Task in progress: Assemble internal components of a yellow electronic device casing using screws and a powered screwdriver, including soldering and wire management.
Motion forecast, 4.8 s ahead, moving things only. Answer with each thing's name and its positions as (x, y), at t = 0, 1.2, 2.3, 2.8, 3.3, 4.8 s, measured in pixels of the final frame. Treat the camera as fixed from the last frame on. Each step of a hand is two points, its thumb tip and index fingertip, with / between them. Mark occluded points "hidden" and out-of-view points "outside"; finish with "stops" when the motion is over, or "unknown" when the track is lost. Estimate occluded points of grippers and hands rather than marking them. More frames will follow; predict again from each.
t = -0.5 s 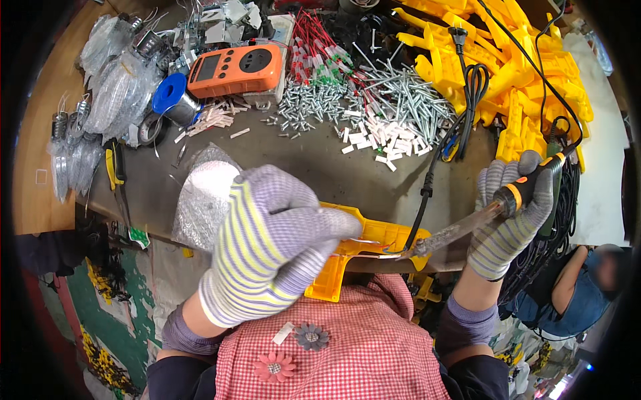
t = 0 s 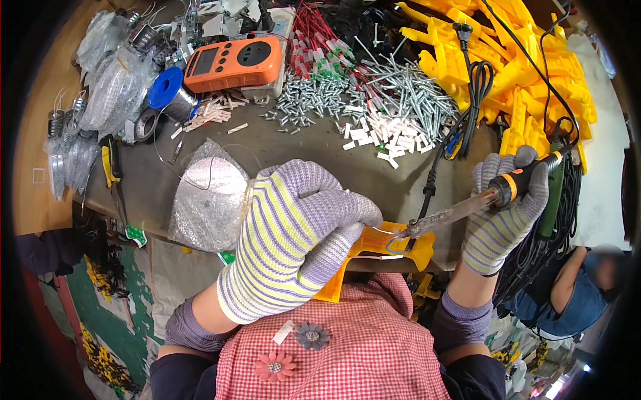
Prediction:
black and orange soldering iron: (491, 197) (446, 176) (479, 150) (422, 160) (424, 164) hidden
piece of thin solder wire: (383, 231) (327, 206) (330, 237) (346, 254) (352, 249) hidden
left hand: (344, 227)/(358, 218) (299, 200)/(312, 196) (308, 254)/(309, 244) (329, 262)/(329, 246) (327, 255)/(332, 248) (301, 150)/(294, 149)
right hand: (544, 166)/(522, 158) (508, 154)/(487, 146) (526, 100)/(506, 95) (447, 85)/(428, 98) (459, 98)/(438, 102) (452, 106)/(448, 107)

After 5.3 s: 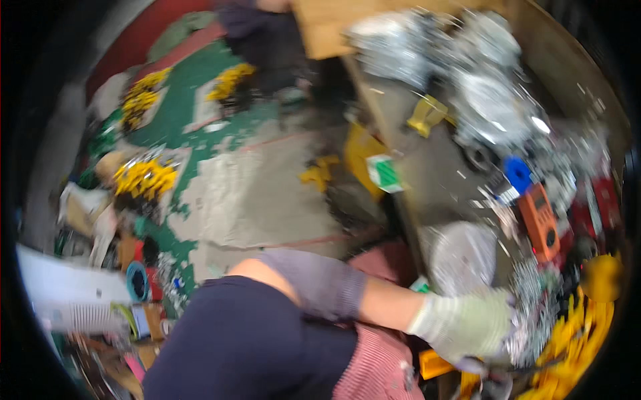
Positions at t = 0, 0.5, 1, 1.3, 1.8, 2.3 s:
yellow casing with bubble-wrapped metal plate: (437, 364) (453, 346) (448, 344) (451, 345) stops
left hand: (472, 365)/(487, 342) (445, 350)/(461, 349) (441, 349)/(456, 347) (447, 350)/(461, 346) (446, 354)/(457, 350) (446, 359)/(456, 346)
right hand: (479, 385)/(488, 378) (459, 382)/(475, 372) (459, 369)/(475, 363) (463, 368)/(474, 364) (462, 368)/(474, 362) (463, 370)/(473, 368)

